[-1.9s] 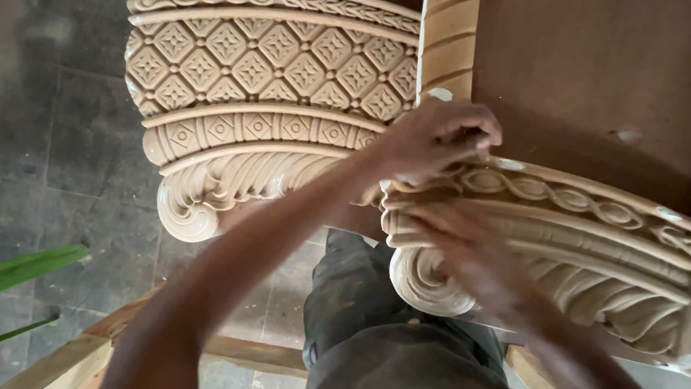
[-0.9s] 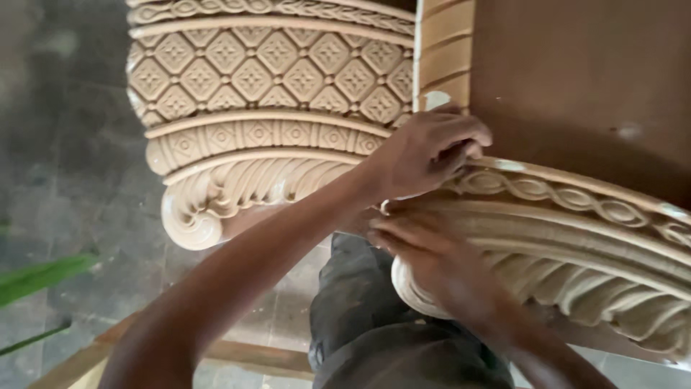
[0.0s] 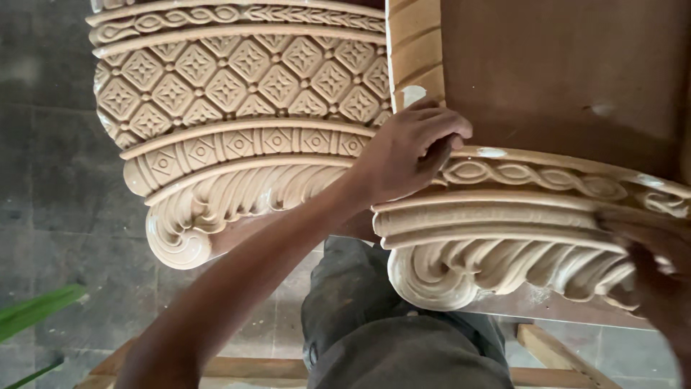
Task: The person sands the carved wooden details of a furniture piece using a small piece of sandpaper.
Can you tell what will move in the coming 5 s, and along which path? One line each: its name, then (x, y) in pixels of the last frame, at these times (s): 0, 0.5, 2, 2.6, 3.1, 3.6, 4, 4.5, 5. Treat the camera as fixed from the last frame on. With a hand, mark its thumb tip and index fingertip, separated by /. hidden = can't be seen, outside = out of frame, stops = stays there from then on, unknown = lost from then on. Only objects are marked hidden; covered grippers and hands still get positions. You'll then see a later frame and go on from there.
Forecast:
small folded dark sandpaper piece: (602, 224) (450, 244) (410, 265) (392, 237) (472, 259) (440, 254) (449, 248) (452, 241) (497, 246)
left hand: (450, 142)/(463, 133) (459, 142)/(466, 133) (469, 155)/(486, 126) (466, 154)/(484, 129) (464, 152)/(480, 131) (462, 145)/(476, 125) (459, 141)/(475, 124) (459, 144)/(473, 125) (453, 154)/(471, 133)
right hand: (572, 235)/(562, 221) (441, 240)/(451, 233) (393, 235)/(404, 231) (384, 220)/(388, 213) (451, 241)/(460, 236) (428, 229)/(436, 220) (436, 226)/(440, 216) (440, 217)/(447, 207) (476, 224)/(485, 217)

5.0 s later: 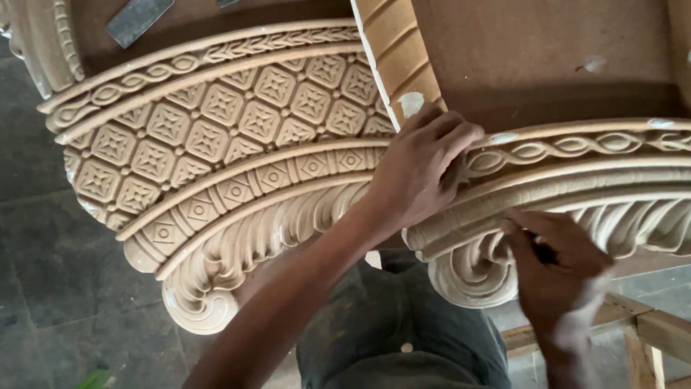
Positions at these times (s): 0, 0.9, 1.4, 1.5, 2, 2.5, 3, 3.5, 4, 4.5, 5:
small folded dark sandpaper piece: (531, 242) (525, 232) (514, 234) (506, 218) (522, 200) (600, 183) (679, 166) (586, 176) (508, 185) (651, 166) outside
small gray sandpaper strip: hidden hidden hidden hidden hidden hidden (471, 131) (464, 127) (460, 120) stops
left hand: (460, 159)/(476, 135) (460, 165)/(480, 140) (458, 163)/(477, 139) (455, 165)/(476, 138) (465, 146)/(482, 134) (489, 144)/(494, 117) (488, 115)/(484, 105) (478, 110)/(480, 101) (470, 107)/(474, 101) (469, 103)/(474, 97) (467, 98)/(473, 92)
right hand: (503, 224)/(511, 215) (502, 214)/(504, 204) (498, 208)/(502, 199) (493, 201)/(496, 193) (520, 203)/(531, 194) (473, 215)/(456, 202) (678, 190)/(669, 164) (440, 248)/(429, 227) (539, 206)/(516, 196) (676, 168)/(674, 162) outside

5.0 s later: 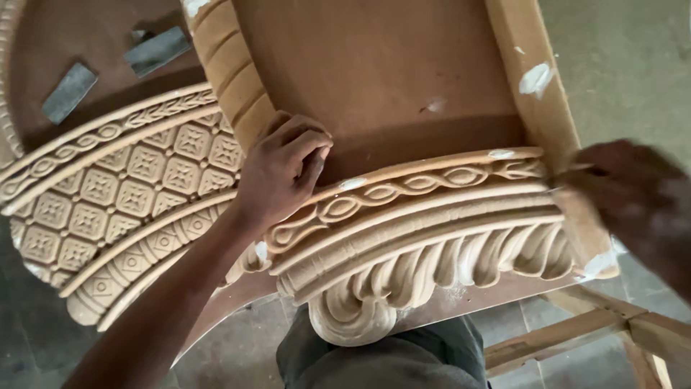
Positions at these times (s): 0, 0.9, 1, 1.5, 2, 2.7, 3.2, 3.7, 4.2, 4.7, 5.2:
small folded dark sandpaper piece: (561, 184) (551, 193) (553, 190) (545, 197) (513, 191) (510, 187) (527, 186) (499, 189) (483, 194) (436, 213) (490, 195)
left hand: (325, 147)/(324, 143) (421, 202)/(429, 170) (430, 193)/(439, 165) (397, 206)/(414, 170) (389, 197)/(403, 168) (395, 191)/(405, 160) (405, 182)/(402, 163) (397, 185)/(395, 161) (389, 188)/(390, 165) (383, 187)/(385, 162) (387, 195)/(390, 162)
right hand: (561, 175)/(564, 168) (548, 193)/(556, 175) (545, 200)/(550, 182) (538, 205)/(541, 186) (521, 188)/(516, 183) (512, 186)/(508, 180) (523, 195)/(511, 178) (505, 199)/(490, 187) (488, 191)/(483, 185) (466, 231)/(439, 206) (515, 202)/(488, 182)

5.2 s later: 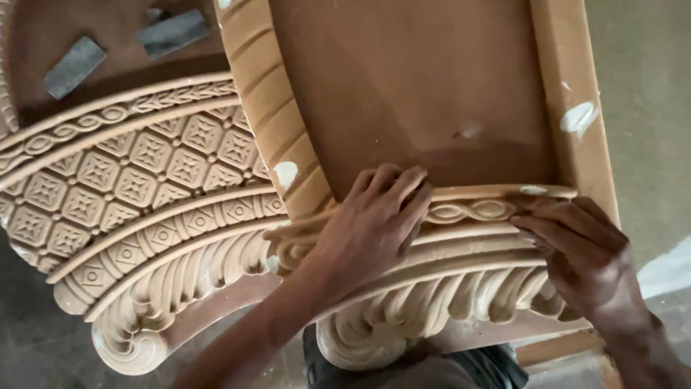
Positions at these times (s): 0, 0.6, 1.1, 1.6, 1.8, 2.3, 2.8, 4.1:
small folded dark sandpaper piece: (523, 229) (492, 225) (472, 221) (468, 229) (492, 223) (483, 226) (433, 232) (458, 235)
left hand: (420, 219)/(429, 186) (421, 220)/(432, 185) (419, 216)/(438, 182) (415, 229)/(435, 184) (414, 220)/(435, 181) (407, 210)/(428, 177) (344, 228)/(352, 205) (335, 220)/(341, 208)
right hand: (548, 239)/(525, 216) (499, 235)/(479, 212) (504, 229)/(477, 210) (491, 217)/(470, 211) (498, 219)/(477, 210) (476, 219)/(472, 212) (445, 234)/(436, 226) (447, 229)/(442, 222)

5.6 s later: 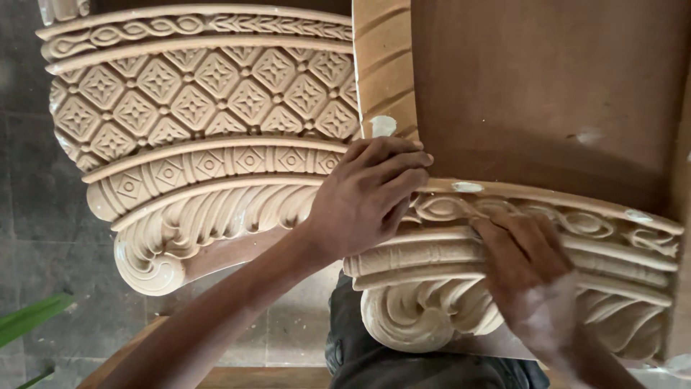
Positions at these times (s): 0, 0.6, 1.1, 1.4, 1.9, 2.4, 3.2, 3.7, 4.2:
small folded dark sandpaper piece: (477, 230) (480, 232) (459, 231) (447, 230) (430, 224) (401, 239) (423, 237) (438, 236) hidden
left hand: (410, 190)/(419, 178) (407, 191)/(417, 178) (407, 189)/(418, 176) (408, 189)/(416, 179) (406, 187)/(416, 178) (411, 199)/(417, 180) (397, 187)/(415, 178) (378, 180)/(397, 176) (377, 182)/(392, 176)
right hand: (487, 232)/(474, 217) (478, 229)/(470, 224) (453, 230)/(446, 224) (454, 239)/(438, 224) (451, 243)/(435, 221) (446, 269)/(424, 245) (405, 275)/(385, 241) (456, 236)/(433, 223) (407, 259)/(394, 231)

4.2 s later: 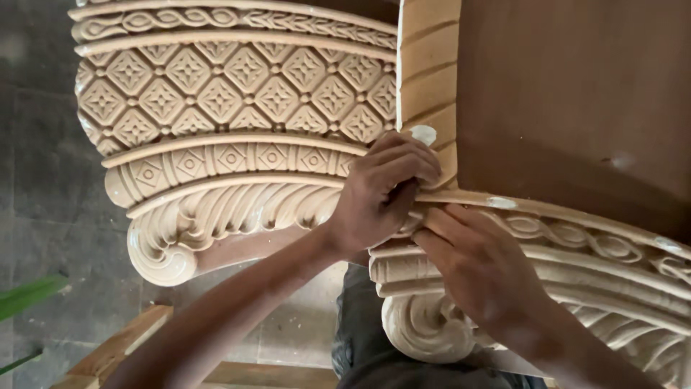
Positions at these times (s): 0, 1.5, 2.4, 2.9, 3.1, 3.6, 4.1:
small folded dark sandpaper piece: hidden (428, 246) hidden hidden hidden outside outside
small gray sandpaper strip: hidden (400, 170) (451, 210) (567, 224) (598, 241) (683, 263) (685, 259)
left hand: (410, 183)/(429, 178) (417, 152)/(432, 125) (460, 185)/(492, 166) (559, 230)/(560, 213) (589, 243)/(606, 229) (644, 253)/outside (656, 248)/outside
right hand: (432, 262)/(420, 234) (430, 299)/(424, 238) unknown

